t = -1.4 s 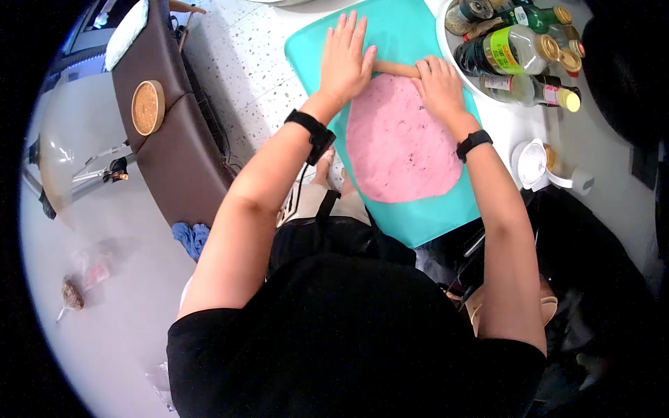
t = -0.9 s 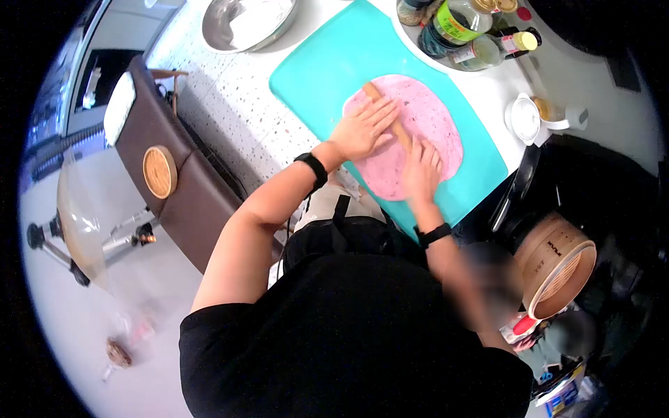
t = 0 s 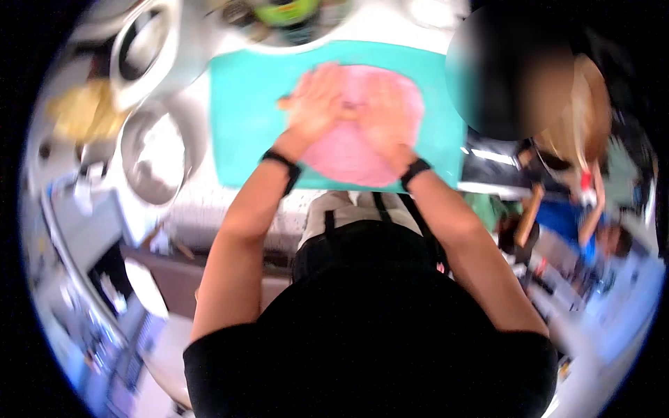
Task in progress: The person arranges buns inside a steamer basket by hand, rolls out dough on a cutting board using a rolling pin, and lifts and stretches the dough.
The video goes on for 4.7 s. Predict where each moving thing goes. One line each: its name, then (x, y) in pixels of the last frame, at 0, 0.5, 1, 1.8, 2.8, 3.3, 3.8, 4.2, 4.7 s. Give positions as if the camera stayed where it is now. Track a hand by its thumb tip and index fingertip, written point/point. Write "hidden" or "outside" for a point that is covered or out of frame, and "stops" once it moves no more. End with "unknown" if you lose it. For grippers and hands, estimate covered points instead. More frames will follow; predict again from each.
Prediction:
wooden rolling pin: (345, 111) (352, 139) (356, 143) (335, 141) (338, 129) (345, 91) (344, 98) (337, 119) (326, 156)
left hand: (341, 97)/(342, 72) (336, 138)/(338, 112) (332, 132)/(326, 103) (331, 126)/(329, 96) (346, 109)/(344, 80) (351, 81)/(347, 53) (349, 92)/(346, 65) (333, 124)/(335, 100) (324, 155)/(324, 129)
right hand: (361, 108)/(370, 84) (352, 154)/(368, 124) (358, 158)/(368, 129) (355, 144)/(372, 120) (352, 127)/(372, 102) (364, 84)/(384, 63) (353, 95)/(371, 71) (346, 134)/(357, 108) (335, 164)/(347, 138)

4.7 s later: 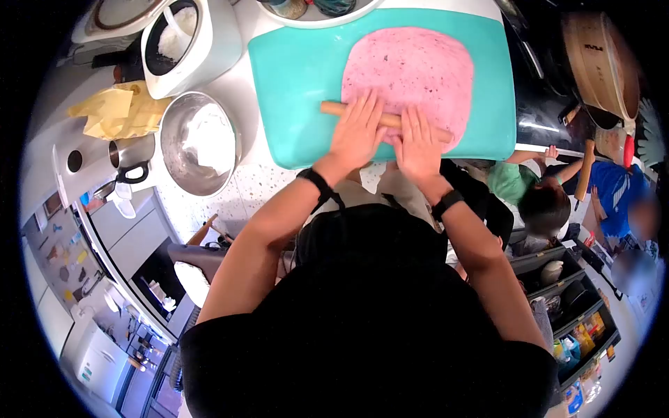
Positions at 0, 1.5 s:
wooden rolling pin: (388, 120) (512, 76)
pink dough sheet: (408, 88) (424, 88)
left hand: (386, 119)/(383, 93) (407, 40)/(398, 27)
right hand: (398, 128)/(407, 100) (478, 60)/(485, 43)

